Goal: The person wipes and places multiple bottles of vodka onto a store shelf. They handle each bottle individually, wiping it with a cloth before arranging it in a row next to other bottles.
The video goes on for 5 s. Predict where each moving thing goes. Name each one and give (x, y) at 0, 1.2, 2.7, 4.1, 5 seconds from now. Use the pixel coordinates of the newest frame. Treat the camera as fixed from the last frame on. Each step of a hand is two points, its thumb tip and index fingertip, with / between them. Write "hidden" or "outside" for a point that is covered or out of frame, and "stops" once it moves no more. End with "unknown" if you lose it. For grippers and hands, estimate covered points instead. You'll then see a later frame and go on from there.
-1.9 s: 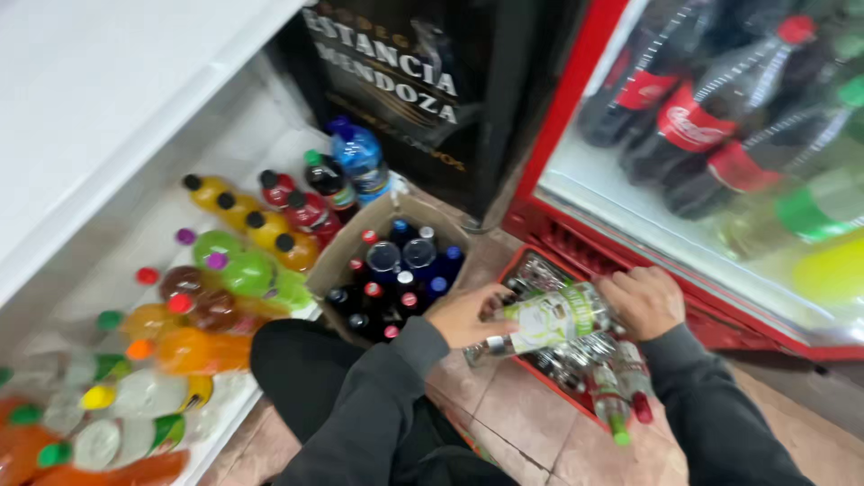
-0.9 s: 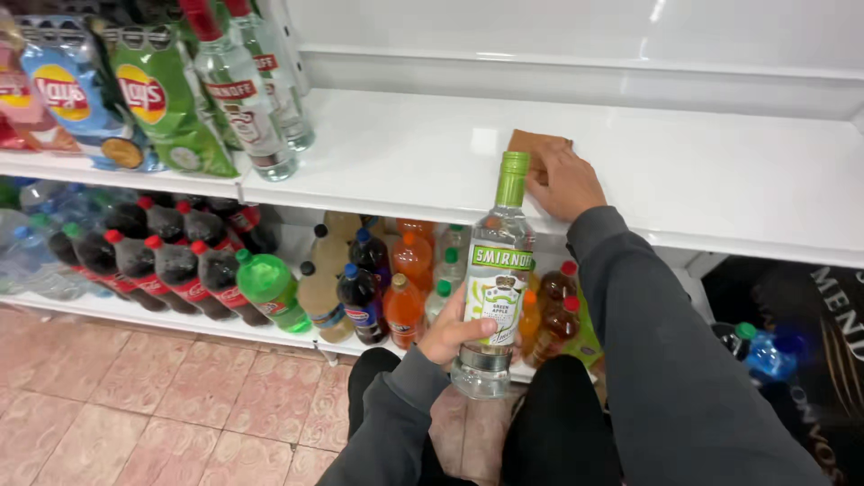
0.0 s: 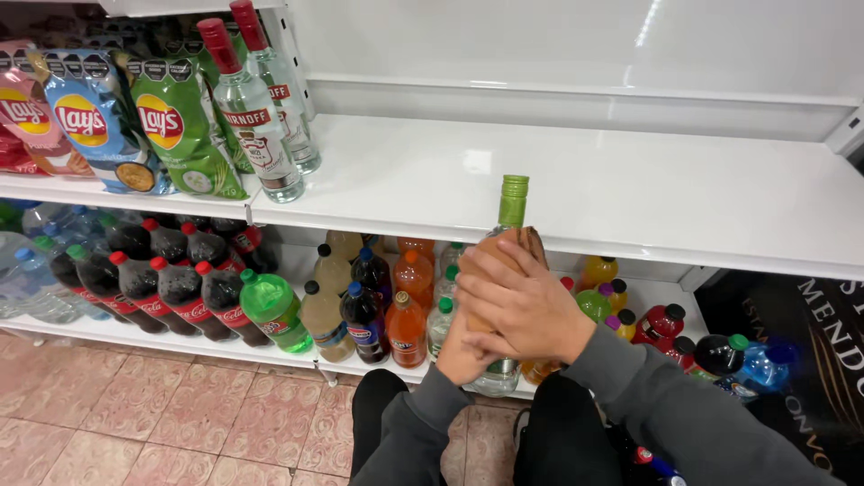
green-capped Smirnoff vodka bottle: (499, 290) (470, 260) (488, 280) (407, 224) (396, 156)
folded brown cloth: (510, 263) (492, 274) (499, 284) (457, 257) (544, 180)
left hand: (530, 336)/(505, 268) (465, 270)/(481, 255) (461, 214)/(463, 254) (408, 131)/(405, 175) (422, 83)/(408, 112)
right hand: (460, 341)/(454, 295) (471, 314)/(476, 266) (472, 323)/(499, 278) (483, 252)/(459, 212) (396, 230)/(395, 176)

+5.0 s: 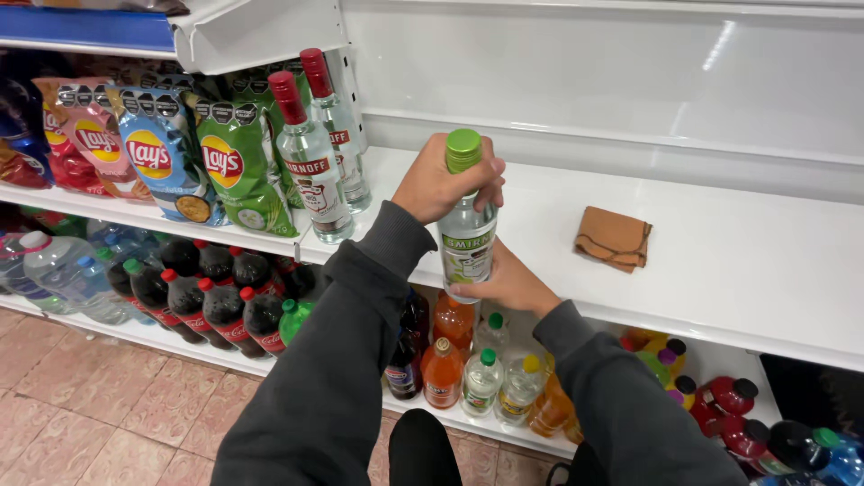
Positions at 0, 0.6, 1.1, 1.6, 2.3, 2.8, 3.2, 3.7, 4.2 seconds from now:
green-capped Smirnoff vodka bottle: (467, 232) (404, 182) (373, 176) (367, 175) (363, 176) (363, 178) (366, 194) stops
left hand: (507, 164)/(488, 193) (373, 264)/(358, 239) (376, 279)/(364, 254) (372, 279)/(358, 251) (376, 281)/(357, 250) (380, 286)/(358, 257) (449, 315)/(438, 284) outside outside
right hand: (453, 294)/(454, 234) (374, 237)/(404, 190) (348, 234)/(383, 190) (346, 238)/(380, 197) (343, 239)/(377, 202) (345, 241)/(378, 203) (444, 282)/(464, 239) outside outside

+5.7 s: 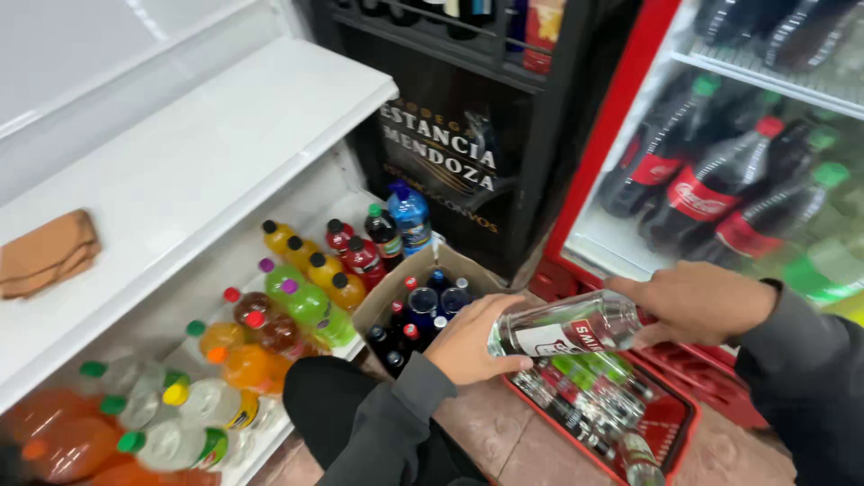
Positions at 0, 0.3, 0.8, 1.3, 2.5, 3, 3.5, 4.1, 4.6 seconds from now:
red-capped Smirnoff vodka bottle: (574, 328) (445, 320) (141, 401) (36, 476) outside outside outside outside outside
folded brown cloth: (47, 252) (47, 252) (47, 252) (48, 273) outside outside outside (99, 434) (28, 460)
left hand: (531, 364)/(524, 297) (429, 384)/(432, 305) (184, 444)/(186, 391) outside/(78, 452) outside outside outside outside outside
right hand: (634, 346)/(611, 285) (502, 287)/(447, 249) (94, 252)/(111, 254) (55, 276)/(84, 278) outside outside outside (66, 463)/(62, 420) outside

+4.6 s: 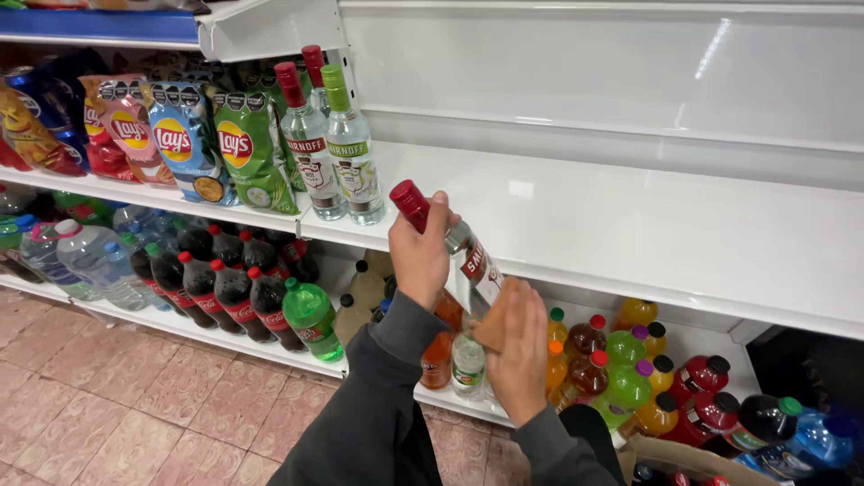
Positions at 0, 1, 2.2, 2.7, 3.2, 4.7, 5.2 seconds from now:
red-capped Smirnoff vodka bottle: (463, 267) (458, 205) (405, 130) (378, 116) (362, 111) (359, 102) (361, 98)
folded brown cloth: (497, 319) (573, 227) stops
left hand: (437, 196)/(451, 214) (470, 131)/(472, 149) (324, 215)/(297, 199) (339, 218)/(297, 192) (340, 217)/(300, 194) (339, 219)/(302, 196) (336, 234)/(308, 214)
right hand: (478, 332)/(515, 294) (501, 256)/(507, 204) (384, 174)/(407, 144) (370, 166)/(384, 141) (358, 156)/(373, 137) (366, 158)/(370, 140) (388, 176)/(402, 155)

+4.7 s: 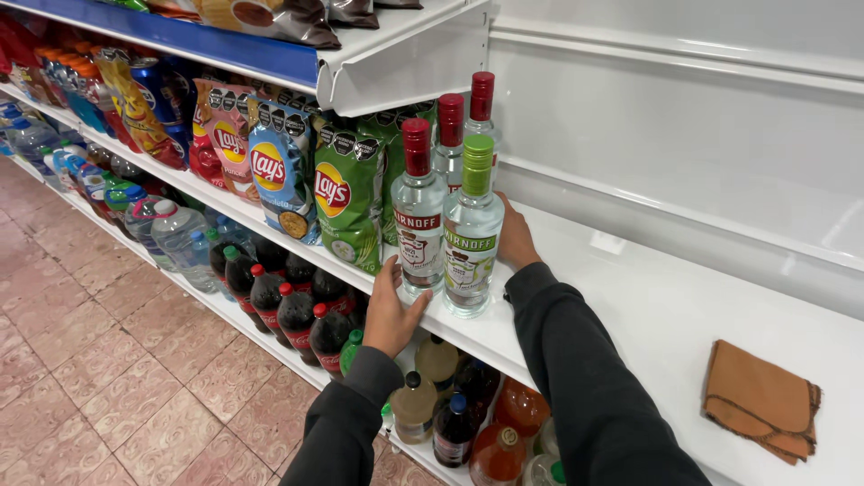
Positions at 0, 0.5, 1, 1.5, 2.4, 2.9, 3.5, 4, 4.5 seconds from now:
folded brown cloth: (760, 401) (760, 401) (760, 401) (760, 401) (760, 401) (760, 401) (760, 401) (760, 401) (785, 411)
left hand: (432, 294)/(394, 255) (426, 323)/(398, 290) outside/(640, 480) outside unknown
right hand: (477, 219)/(486, 196) (502, 251)/(524, 225) outside outside outside unknown

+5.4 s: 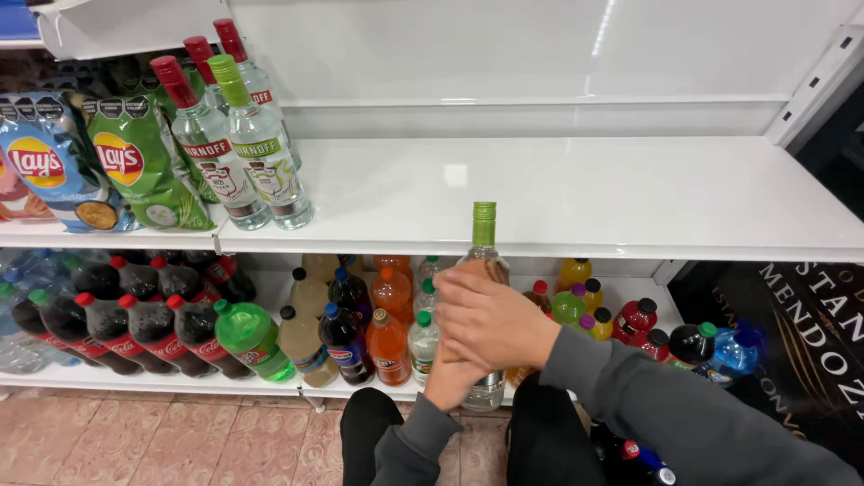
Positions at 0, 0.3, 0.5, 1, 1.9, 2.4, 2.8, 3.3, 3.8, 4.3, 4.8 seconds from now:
green-capped Smirnoff vodka bottle: (483, 308) (473, 294) (461, 289) (452, 289) (455, 297) (441, 284) (433, 277) (383, 248) (393, 190) (382, 153) (337, 138)
folded brown cloth: (479, 274) (491, 272) (489, 299) (458, 293) (497, 363) (478, 305) (500, 301) (500, 241) (491, 200) stops
left hand: (508, 352)/(497, 329) (498, 339)/(479, 304) (471, 323)/(463, 283) (422, 324)/(443, 291) (463, 312)/(446, 262) (431, 222)/(436, 251) (400, 215)/(412, 247) (361, 179)/(368, 214) (407, 114)/(391, 148) (373, 169)/(341, 145) (323, 250)/(310, 239)
right hand: (439, 349)/(436, 316) (493, 271)/(511, 223) (494, 326)/(504, 297) (464, 330)/(475, 281) (510, 330)/(478, 314) (476, 312)/(489, 275) (519, 280)/(485, 278) (485, 243)/(489, 244) (433, 269)/(418, 192) (364, 218)/(375, 166) (323, 188)/(342, 152)

